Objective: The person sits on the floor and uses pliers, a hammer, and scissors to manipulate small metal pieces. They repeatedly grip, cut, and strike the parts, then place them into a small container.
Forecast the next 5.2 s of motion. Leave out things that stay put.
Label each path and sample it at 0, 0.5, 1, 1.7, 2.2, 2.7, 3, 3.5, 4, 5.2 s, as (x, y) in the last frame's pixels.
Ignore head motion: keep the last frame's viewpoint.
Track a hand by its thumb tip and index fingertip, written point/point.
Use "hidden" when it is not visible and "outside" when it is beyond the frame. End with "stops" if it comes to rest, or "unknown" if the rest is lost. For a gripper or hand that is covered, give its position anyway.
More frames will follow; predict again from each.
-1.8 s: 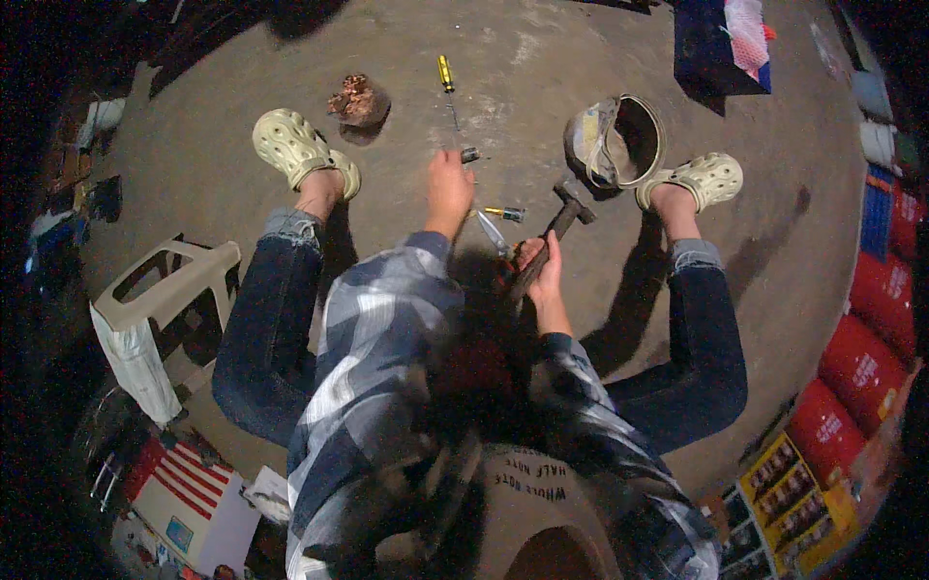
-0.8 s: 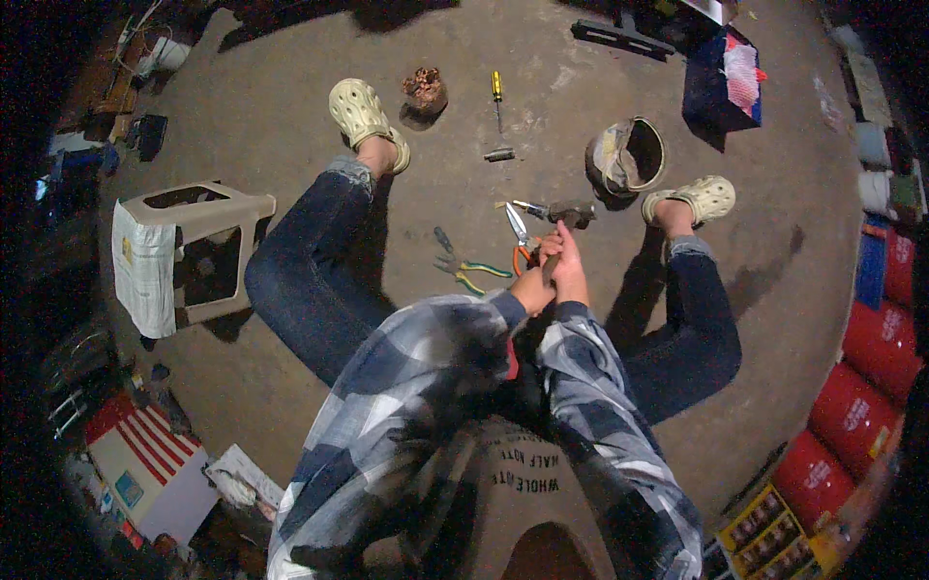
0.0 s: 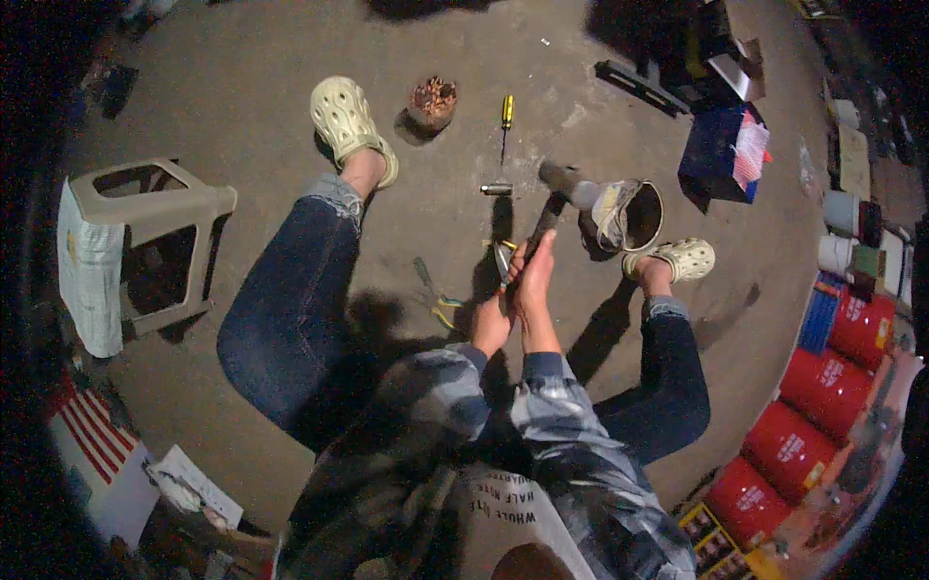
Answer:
small sledge hammer with dark handle: (552, 212) (496, 217) (534, 244) (582, 217) (596, 190) (507, 193) (642, 197) (539, 184) (582, 250) (559, 294)
left hand: (517, 301)/(511, 287) (510, 285)/(504, 273) (512, 284)/(508, 273) (514, 269)/(513, 261) (531, 263)/(531, 255) (528, 266)/(525, 264) (548, 250)/(543, 251) (523, 241)/(520, 242) (515, 293)/(514, 286) (478, 212)/(471, 198)
right hand: (556, 233)/(524, 257) (504, 228)/(484, 256) (508, 248)/(505, 262) (539, 210)/(517, 234) (585, 201)/(544, 217) (516, 208)/(498, 237) (625, 209)/(568, 214) (541, 197)/(517, 222) (581, 268)/(557, 291) (561, 295)/(539, 308)

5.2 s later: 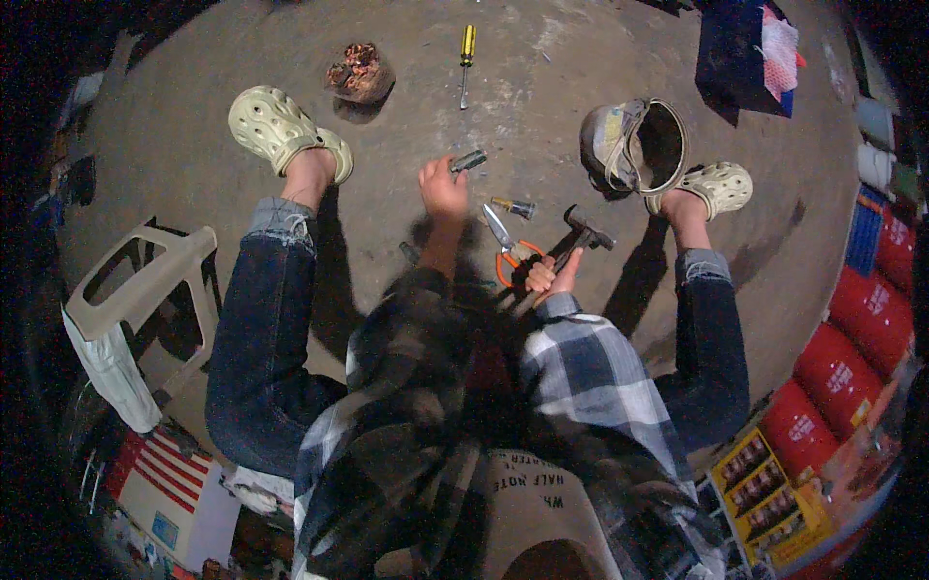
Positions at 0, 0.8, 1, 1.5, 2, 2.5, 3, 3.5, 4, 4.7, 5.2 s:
small sledge hammer with dark handle: (575, 244) (556, 166) (556, 225) (529, 183) (555, 204) (557, 209) (558, 206) (561, 207) (560, 205) (552, 170) (536, 161)
small dark cylindrical metal part: (467, 161) (415, 214) (415, 214) (415, 214) (415, 214) (469, 176) (452, 183) (451, 144) (435, 173) stops
left hand: (460, 172)/(448, 159) (512, 309)/(507, 308) (508, 316)/(504, 314) (525, 313)/(523, 311) (492, 220)/(485, 208) (480, 184)/(483, 180) (478, 181)/(489, 169) (468, 154)/(461, 141) (483, 209)/(466, 196) (508, 244)/(514, 244) (498, 251)/(504, 257)
right hand: (577, 244)/(554, 263) (550, 213)/(518, 244) (514, 246)/(496, 245) (534, 207)/(511, 235) (572, 218)/(555, 249) (564, 221)/(547, 253) (565, 220)/(547, 250) (565, 220)/(545, 250) (564, 217)/(540, 243) (531, 209)/(508, 231) (534, 192)/(512, 227)

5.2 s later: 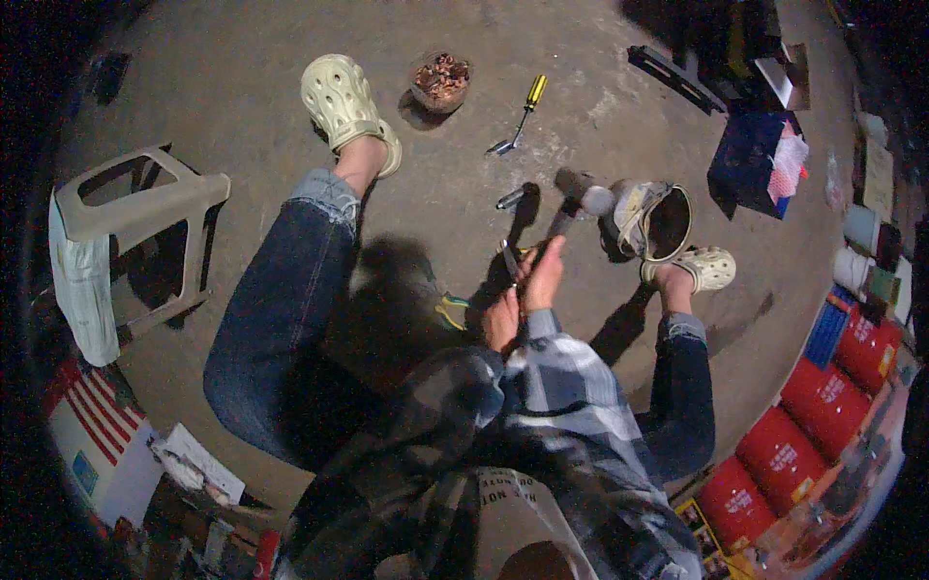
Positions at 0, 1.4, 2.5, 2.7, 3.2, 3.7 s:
small sledge hammer with dark handle: (569, 215) (612, 234) (520, 234) (610, 232) (501, 227) (584, 259)
small dark cylindrical metal part: (511, 197) (511, 197) (511, 197) (511, 197) (524, 218) (534, 234)
left hand: (512, 284)/(511, 290) (518, 274)/(520, 291) (497, 290)/(496, 301) (522, 285)/(522, 292) (487, 306)/(487, 309) (513, 238)/(517, 226)
right hand: (563, 240)/(534, 266) (594, 252)/(554, 270) (531, 250)/(503, 268) (605, 253)/(560, 267) (501, 251)/(478, 276) (579, 269)/(556, 292)

